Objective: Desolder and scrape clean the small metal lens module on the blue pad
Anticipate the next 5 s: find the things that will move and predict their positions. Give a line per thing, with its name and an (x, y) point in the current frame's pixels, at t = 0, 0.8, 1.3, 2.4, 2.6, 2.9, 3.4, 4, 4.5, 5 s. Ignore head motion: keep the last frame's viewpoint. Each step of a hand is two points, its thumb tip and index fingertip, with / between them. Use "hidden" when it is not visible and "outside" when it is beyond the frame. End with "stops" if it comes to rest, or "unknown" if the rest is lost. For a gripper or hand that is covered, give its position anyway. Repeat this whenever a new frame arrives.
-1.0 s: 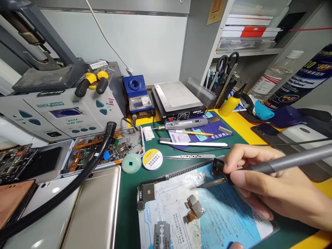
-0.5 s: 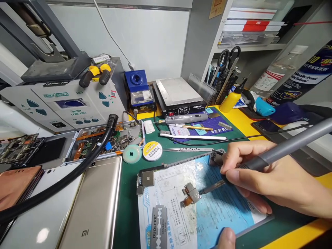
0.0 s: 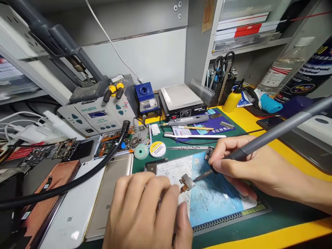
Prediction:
gray soldering iron: (257, 144) (256, 150) (255, 152) (256, 148) (257, 151) (257, 152) (266, 191) (230, 207) (229, 207) (232, 204)
left hand: (176, 200)/(179, 195) (180, 187)/(183, 192) (180, 187)/(181, 191) (180, 186)/(190, 186) (179, 186)/(190, 184) (179, 186)/(190, 183) (177, 187)/(187, 181) (177, 185)/(179, 186) (173, 186)/(177, 190) (173, 187)/(178, 192)
right hand: (209, 168)/(215, 170) (213, 175)/(216, 174) (212, 178)/(217, 176) (211, 174)/(216, 174) (213, 176)/(214, 173) (215, 180)/(217, 177) (222, 184)/(224, 194) (224, 202)/(218, 218) (224, 206)/(216, 220) (228, 202)/(215, 216)

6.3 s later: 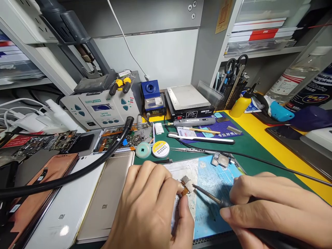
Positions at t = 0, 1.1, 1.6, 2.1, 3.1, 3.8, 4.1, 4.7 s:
gray soldering iron: (244, 213) (266, 158) (265, 154) (263, 156) stops
right hand: (233, 208)/(225, 221) (218, 167)/(218, 176) (216, 164)/(224, 181) (215, 175)/(221, 182) (214, 171)/(225, 183) (213, 174)/(227, 182) (212, 173)/(227, 182) (215, 168)/(226, 181)

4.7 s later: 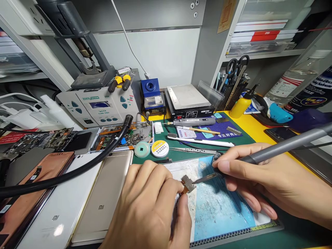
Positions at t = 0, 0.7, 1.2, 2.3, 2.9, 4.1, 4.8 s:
gray soldering iron: (265, 155) (264, 155) (263, 154) (265, 153) (264, 153) (266, 160) (268, 169)
right hand: (216, 168)/(227, 182) (212, 172)/(225, 183) (216, 174)/(228, 183) (215, 171)/(224, 180) (214, 171)/(224, 180) (223, 171)/(219, 171) (225, 182)/(223, 177)

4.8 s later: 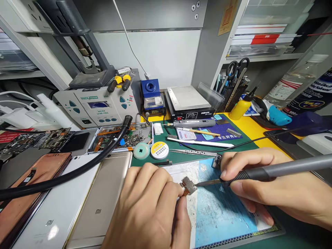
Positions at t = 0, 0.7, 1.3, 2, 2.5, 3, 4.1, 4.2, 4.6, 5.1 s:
gray soldering iron: (270, 172) (271, 171) (267, 159) (265, 147) (272, 118) (167, 72) (153, 91) stops
gold-handled scraper knife: (203, 132) (203, 132) (203, 132) (203, 132) (203, 132) (203, 132) (203, 132) (203, 132) (203, 132) (253, 121)
left hand: (177, 191)/(181, 200) (175, 191)/(181, 199) (176, 193)/(181, 203) (175, 193)/(183, 206) (95, 155)/(97, 178) (73, 150)/(66, 146) (101, 156)/(91, 170) (103, 154)/(93, 168) (117, 160)/(104, 167) (122, 166)/(119, 179)
right hand: (227, 186)/(224, 180) (226, 186)/(224, 181) (226, 169)/(220, 173) (226, 154)/(233, 173) (228, 118)/(226, 130) (152, 73)/(156, 75) (214, 124)/(208, 120) (216, 125)/(212, 120) (210, 130)/(207, 123) (234, 115)/(238, 122)

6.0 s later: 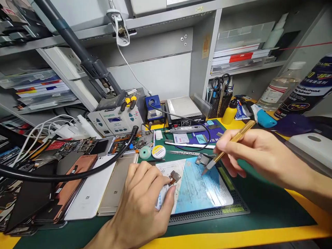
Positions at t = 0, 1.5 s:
gold-handled scraper knife: (231, 143) (216, 155)
left hand: (171, 184)/(172, 187) (159, 189)/(165, 191)
right hand: (216, 142)/(240, 170) (193, 164)/(204, 175)

